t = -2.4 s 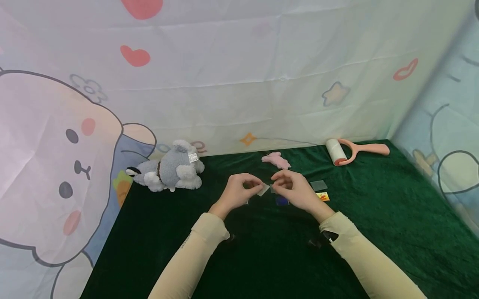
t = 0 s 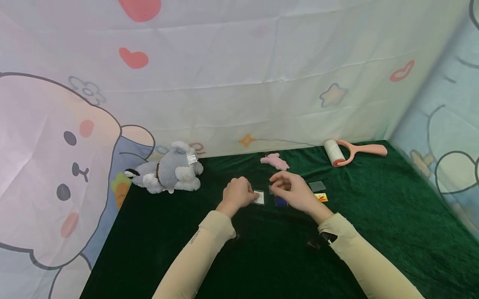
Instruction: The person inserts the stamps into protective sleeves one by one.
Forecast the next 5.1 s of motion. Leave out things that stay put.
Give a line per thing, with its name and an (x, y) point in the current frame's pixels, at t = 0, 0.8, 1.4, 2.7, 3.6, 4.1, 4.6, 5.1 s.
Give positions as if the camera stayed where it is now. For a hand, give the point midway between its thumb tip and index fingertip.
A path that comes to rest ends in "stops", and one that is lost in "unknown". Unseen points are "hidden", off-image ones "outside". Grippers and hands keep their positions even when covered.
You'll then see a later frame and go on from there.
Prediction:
left hand: (253, 193) (253, 186) (256, 182) (267, 182) (267, 180) (266, 180) (271, 182) (273, 181)
right hand: (268, 183) (271, 184) (275, 188) (276, 195) (275, 195) (277, 194) (282, 194) (285, 195)

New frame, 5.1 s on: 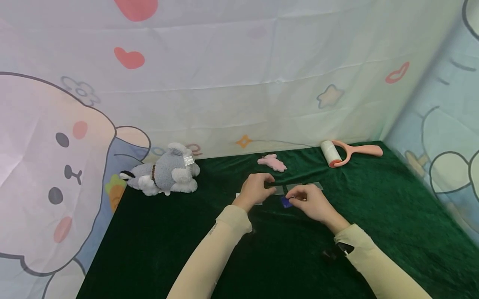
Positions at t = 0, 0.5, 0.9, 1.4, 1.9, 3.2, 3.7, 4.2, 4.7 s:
dark blue stamp: (286, 202) (288, 202) (289, 199) (285, 194) (279, 187) (274, 184) stops
clear protective sleeve: (278, 190) (277, 191) (275, 190) (271, 188) (266, 190) stops
left hand: (271, 182) (272, 184) (270, 184) (264, 185) (260, 189) stops
right hand: (283, 196) (285, 196) (286, 193) (282, 188) (278, 182) stops

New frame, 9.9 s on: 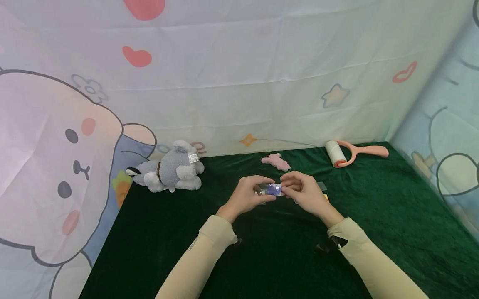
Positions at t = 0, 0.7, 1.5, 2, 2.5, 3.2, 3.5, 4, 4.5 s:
clear protective sleeve: (271, 189) (271, 190) (272, 191) (275, 194) (278, 194) (277, 191) (275, 194) stops

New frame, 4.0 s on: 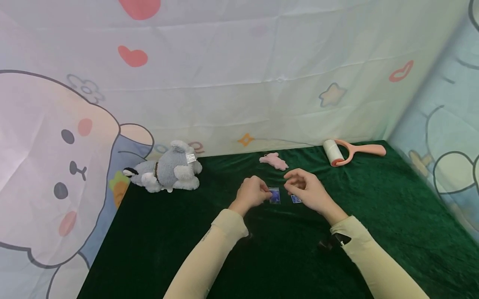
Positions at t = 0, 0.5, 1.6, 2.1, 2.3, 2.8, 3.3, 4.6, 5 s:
left hand: (267, 192) (266, 192) (271, 186) (280, 185) (284, 184) (287, 183) stops
right hand: (281, 179) (281, 180) (294, 186) (296, 190) (295, 190) (294, 193) (295, 195) (302, 196) (301, 196)

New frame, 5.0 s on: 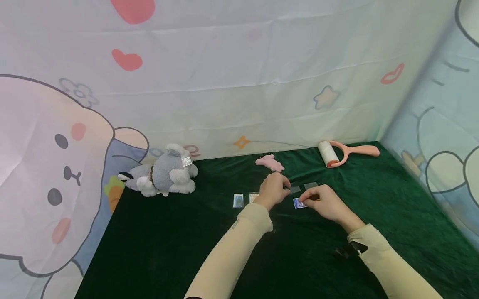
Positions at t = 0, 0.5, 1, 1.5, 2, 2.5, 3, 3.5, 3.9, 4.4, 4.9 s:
blue and white patterned stamp: (299, 203) (298, 202) (295, 200) (288, 197) (284, 194) (281, 189) (280, 182) (279, 184) (280, 184) (278, 186) (278, 188)
clear protective sleeve: (294, 189) (290, 183) (283, 185) (274, 180) (267, 186) (269, 188) (270, 189) (269, 191) stops
left hand: (286, 186) (284, 183) (276, 184) (269, 175) (262, 182) (263, 186) (264, 187) stops
right hand: (296, 197) (294, 196) (292, 195) (285, 192) (281, 188) (280, 185) stops

